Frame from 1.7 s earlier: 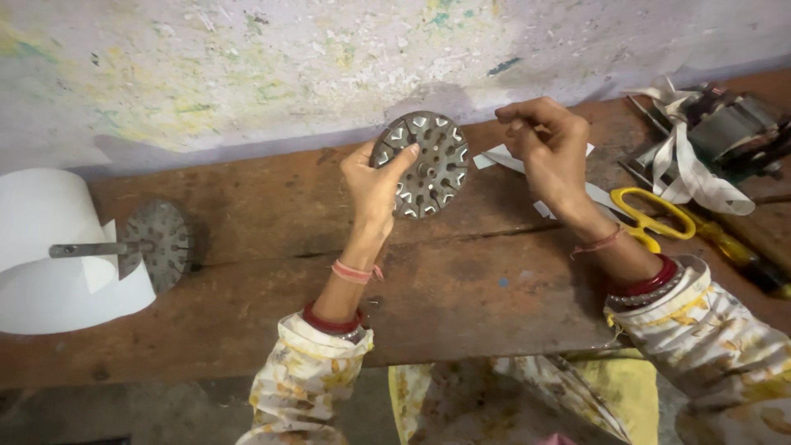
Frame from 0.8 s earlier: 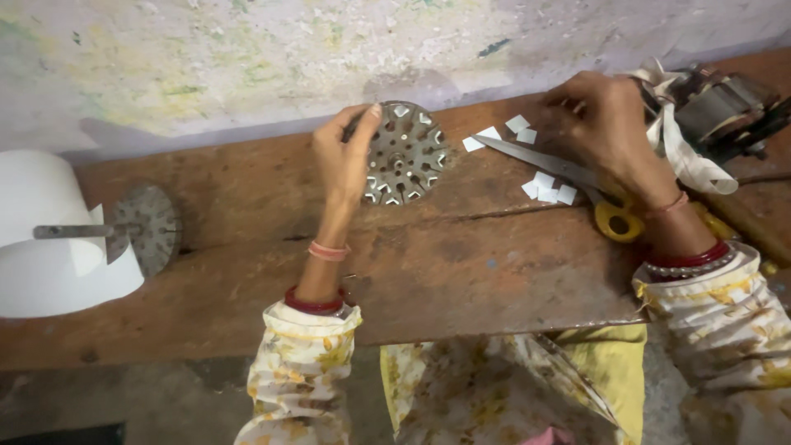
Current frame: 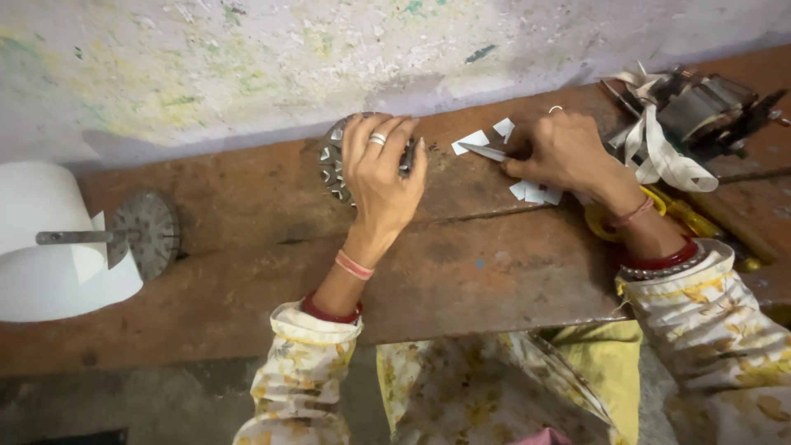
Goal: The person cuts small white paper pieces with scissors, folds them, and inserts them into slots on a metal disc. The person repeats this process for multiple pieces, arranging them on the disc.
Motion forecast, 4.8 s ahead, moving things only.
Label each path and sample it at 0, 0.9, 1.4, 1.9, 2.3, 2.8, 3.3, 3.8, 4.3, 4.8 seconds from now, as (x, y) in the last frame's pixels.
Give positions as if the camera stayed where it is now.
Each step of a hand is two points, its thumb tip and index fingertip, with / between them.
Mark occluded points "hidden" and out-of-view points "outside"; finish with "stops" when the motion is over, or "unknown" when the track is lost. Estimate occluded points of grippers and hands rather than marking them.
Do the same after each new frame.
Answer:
yellow-handled scissors: (562, 182) (562, 182) (562, 182) (562, 182) (562, 182) (541, 162) (541, 161) (534, 149) (555, 138) (549, 133)
small white paper strip: (470, 142) (470, 142) (478, 138) (485, 132) (478, 140) (490, 139) (478, 133) (485, 131) (480, 126) (471, 124)
left hand: (419, 141)/(411, 121) (458, 145)/(460, 121) (466, 145)/(459, 120) (484, 137)/(471, 132) (474, 139)/(478, 124) (483, 142)/(475, 121) (476, 139)/(478, 124) (483, 133)/(480, 128) (477, 128)/(482, 123) (470, 124)/(474, 120)
right hand: (510, 168)/(516, 151) (524, 147)/(535, 119) (524, 149)/(536, 123) (527, 114)/(531, 103) (536, 176)/(537, 145) (554, 146)/(554, 128) (586, 191)/(571, 159) (566, 172)/(570, 148) (584, 203)/(566, 148) (574, 200)/(576, 145)

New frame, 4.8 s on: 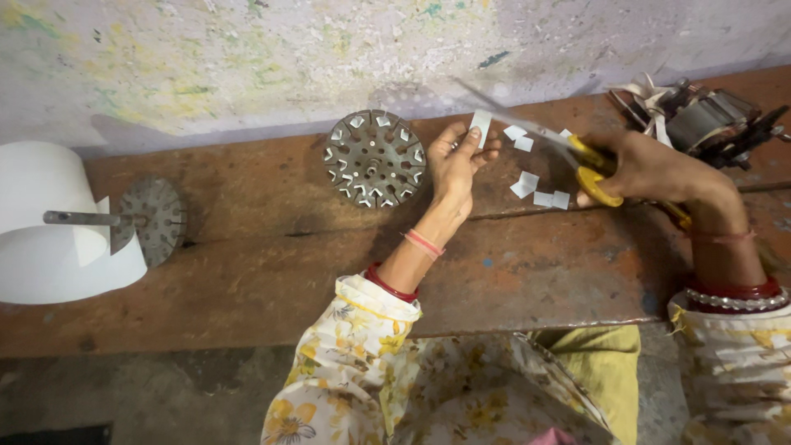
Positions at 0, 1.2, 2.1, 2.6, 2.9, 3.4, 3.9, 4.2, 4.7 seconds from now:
yellow-handled scissors: (556, 141) (543, 153) (543, 152) (549, 134) (554, 140) (560, 153) stops
small white paper strip: (480, 129) (488, 133) (487, 131) (482, 140) (488, 145) (498, 147) (493, 140) (498, 152) (495, 147)
left hand: (476, 130)/(480, 126) (484, 140)/(486, 138) (483, 137)/(487, 135) (476, 139)/(483, 127) (481, 140)/(487, 132) (497, 141)/(497, 132) (485, 143)/(487, 143) (492, 154)/(492, 147) (489, 149)/(490, 141)
right hand: (576, 209)/(579, 156) (587, 203)/(584, 178) (591, 196)/(586, 171) (586, 176)/(587, 135) (594, 179)/(597, 137) (512, 142)/(511, 128) (509, 148)/(508, 139) (509, 146)/(508, 121) (510, 140)/(503, 141)

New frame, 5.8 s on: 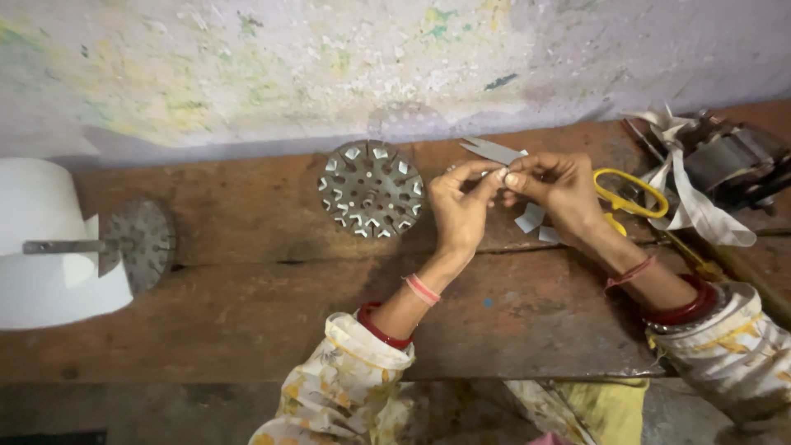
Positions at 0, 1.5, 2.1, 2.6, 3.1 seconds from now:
right hand: (509, 178)/(504, 170) (519, 164)/(514, 165) (508, 172)/(506, 177) stops

